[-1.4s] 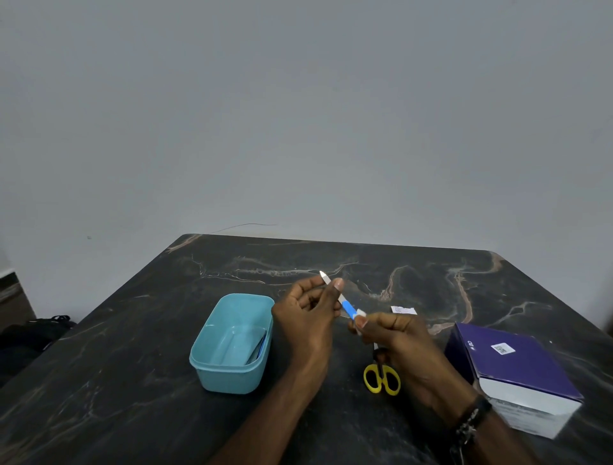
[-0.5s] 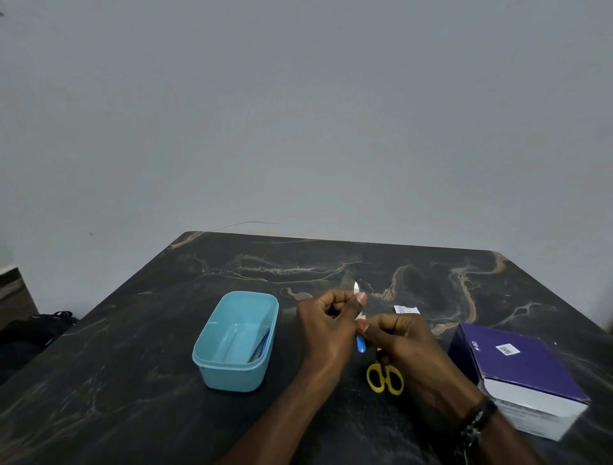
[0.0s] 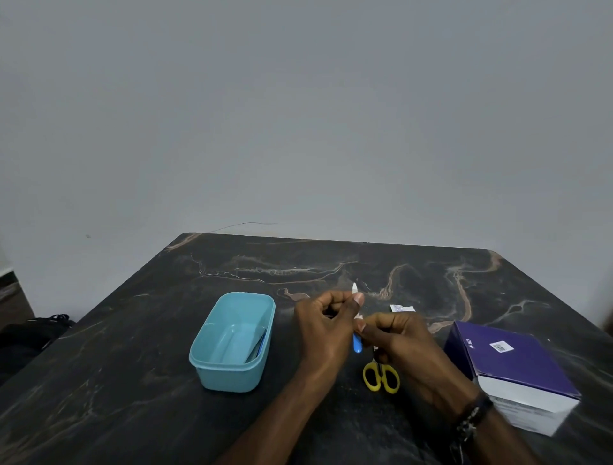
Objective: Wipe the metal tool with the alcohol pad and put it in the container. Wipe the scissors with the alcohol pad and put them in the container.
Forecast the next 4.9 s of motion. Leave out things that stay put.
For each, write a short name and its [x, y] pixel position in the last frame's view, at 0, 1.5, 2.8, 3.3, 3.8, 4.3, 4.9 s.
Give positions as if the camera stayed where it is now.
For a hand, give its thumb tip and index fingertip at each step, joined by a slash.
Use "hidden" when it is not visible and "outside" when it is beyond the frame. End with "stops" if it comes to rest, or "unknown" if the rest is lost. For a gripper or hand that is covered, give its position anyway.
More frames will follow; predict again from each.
metal nail file with blue handle: [356, 318] hidden [239, 346] stops
small yellow-handled scissors: [378, 363] [378, 363] [354, 281] [348, 289] [342, 289] [331, 288] [330, 301]
white alcohol pad: [358, 318] [384, 289] [378, 298] [361, 309] [357, 314] [356, 316] [377, 299]
left hand: [359, 297]/[360, 299] [286, 289]/[282, 279] [354, 291]/[348, 290] [344, 292]/[336, 278] [342, 286]/[336, 266] [318, 272]/[323, 265] [332, 287]/[331, 278]
right hand: [353, 321]/[348, 334] [385, 291]/[380, 283] [379, 294]/[374, 293] [362, 306]/[353, 311] [357, 312]/[347, 326] [352, 315]/[343, 322] [376, 300]/[369, 294]

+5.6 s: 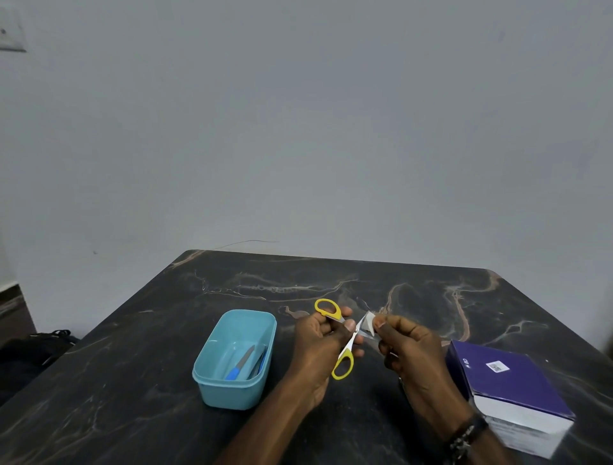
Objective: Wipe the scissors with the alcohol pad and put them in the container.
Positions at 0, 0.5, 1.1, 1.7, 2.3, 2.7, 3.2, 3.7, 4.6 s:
small yellow-handled scissors: [351, 335] [356, 337] [355, 340] [357, 341] [357, 342] [355, 339] [356, 342] [359, 342] [365, 338]
white alcohol pad: [369, 323] [370, 324] [366, 325] [368, 326] [371, 322] [387, 316] [366, 325] [373, 322] [377, 316]
left hand: [352, 322]/[353, 315] [357, 327]/[358, 319] [357, 329]/[357, 322] [360, 331]/[362, 322] [361, 333]/[361, 324] [355, 329]/[356, 322] [360, 328]/[359, 322] [360, 332]/[363, 324] [370, 341]/[365, 341]
right hand: [374, 322]/[366, 323] [375, 322]/[367, 322] [362, 334]/[354, 331] [364, 327]/[357, 338] [367, 325]/[360, 332] [381, 317]/[375, 321] [364, 330]/[355, 336] [369, 322]/[361, 334] [375, 319]/[366, 325]

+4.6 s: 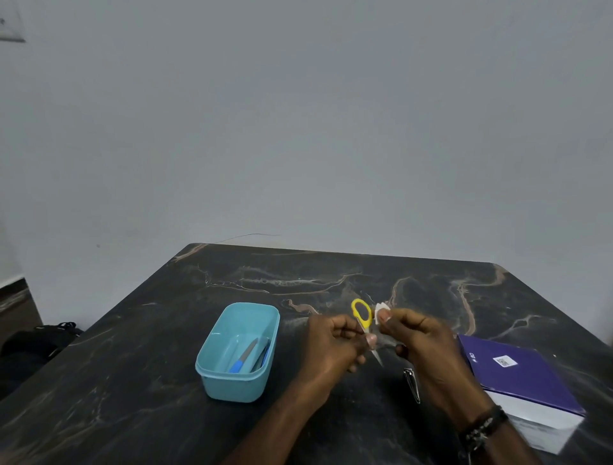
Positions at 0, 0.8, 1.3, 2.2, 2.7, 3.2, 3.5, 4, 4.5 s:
small yellow-handled scissors: [369, 332] [370, 328] [355, 312] [353, 308] [357, 312] [357, 311] [342, 304] [367, 316] [373, 322]
white alcohol pad: [381, 310] [393, 304] [391, 305] [354, 336] [358, 332] [357, 333] [374, 323] [382, 310] [378, 313]
left hand: [375, 335]/[369, 334] [374, 333]/[367, 323] [356, 317]/[353, 312] [356, 315]/[354, 308] [360, 318]/[357, 313] [360, 317]/[357, 312] [346, 306]/[342, 302] [369, 321]/[367, 316] [376, 328]/[376, 324]
right hand: [380, 313]/[371, 319] [392, 306]/[384, 303] [388, 304]/[381, 312] [352, 331]/[345, 341] [360, 325]/[351, 330] [357, 327]/[350, 336] [372, 320]/[366, 333] [384, 311]/[373, 308] [376, 313]/[368, 312]

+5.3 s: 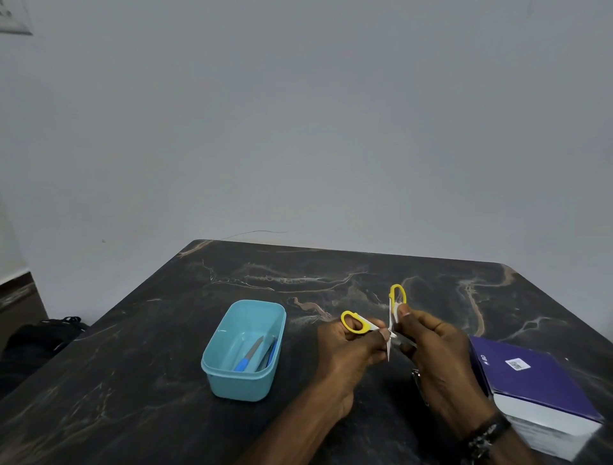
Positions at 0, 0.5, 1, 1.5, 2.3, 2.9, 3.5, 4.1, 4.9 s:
small yellow-handled scissors: [385, 328] [384, 330] [374, 320] [366, 318] [365, 318] [340, 307] [338, 299] [341, 291] [368, 295]
white alcohol pad: [397, 310] [396, 308] [386, 285] [371, 304] [396, 294] [371, 309] [374, 312] [369, 321] [373, 317]
left hand: [387, 333]/[385, 328] [385, 335]/[383, 331] [373, 326]/[374, 321] [368, 321]/[369, 317] [363, 321]/[361, 309] [355, 307]/[345, 295] [352, 304]/[317, 268] [355, 311]/[332, 272] [371, 334]/[347, 286]
right hand: [398, 307]/[387, 312] [395, 307]/[384, 317] [384, 282]/[377, 287] [367, 300]/[358, 312] [391, 294]/[383, 301] [370, 307]/[363, 313] [369, 313]/[367, 325] [366, 314]/[363, 326] [370, 315]/[365, 320]

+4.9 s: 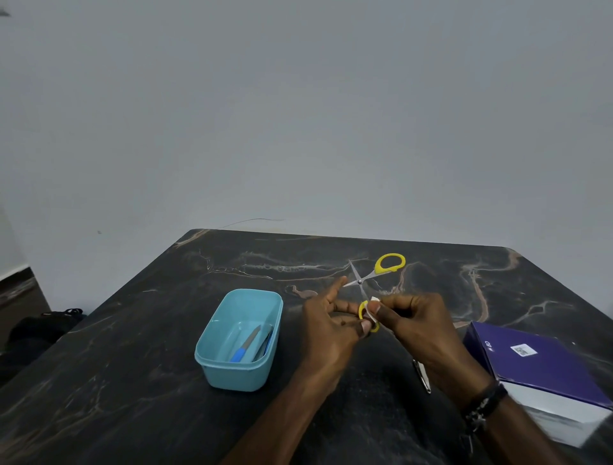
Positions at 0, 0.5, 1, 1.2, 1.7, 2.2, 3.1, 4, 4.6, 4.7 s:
small yellow-handled scissors: [367, 282] [378, 291] [381, 293] [372, 288] [383, 294] [389, 304] [382, 287] [346, 280] [359, 294] [357, 292]
white alcohol pad: [372, 304] [375, 302] [376, 301] [372, 304] [385, 293] [389, 291] [419, 278] [356, 322] [373, 307] [371, 306]
left hand: [370, 322]/[345, 273] [378, 332]/[363, 281] [387, 333]/[384, 295] [375, 327]/[367, 282] [382, 333]/[387, 312] [393, 342]/[387, 334] [360, 307]/[350, 284] [351, 296]/[342, 286] [365, 309]/[360, 299] [363, 307]/[357, 296]
right hand: [369, 303]/[363, 307] [374, 298]/[368, 303] [375, 298]/[368, 305] [368, 305]/[364, 308] [382, 290]/[378, 292] [385, 281]/[383, 293] [420, 271]/[412, 280] [355, 312]/[353, 325] [370, 300]/[365, 305] [370, 300]/[365, 306]

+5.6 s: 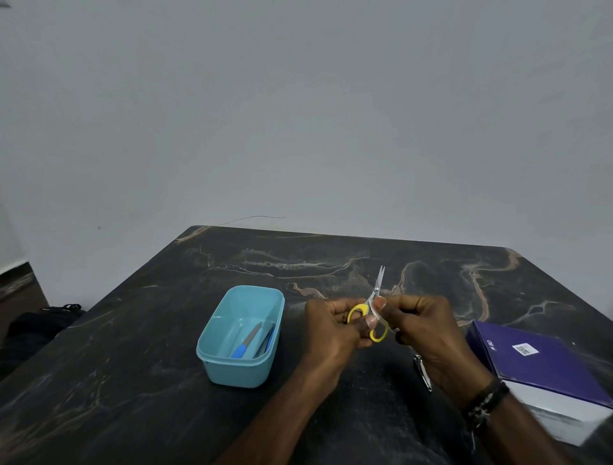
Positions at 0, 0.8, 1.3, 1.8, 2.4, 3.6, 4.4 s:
small yellow-handled scissors: [374, 306] [374, 304] [381, 304] [381, 305] [382, 313] [382, 304] [339, 292]
white alcohol pad: [374, 305] [378, 301] [389, 293] [384, 292] [386, 289] [403, 281] [393, 283]
left hand: [376, 315]/[371, 303] [381, 320]/[379, 307] [389, 322]/[382, 311] [387, 323]/[381, 311] [388, 327]/[382, 315] [383, 312]/[383, 310] [334, 267]/[336, 282]
right hand: [375, 298]/[368, 304] [378, 296]/[372, 308] [388, 290]/[380, 295] [384, 293]/[376, 293] [385, 288]/[377, 294] [398, 280]/[387, 290] [391, 280]/[382, 284]

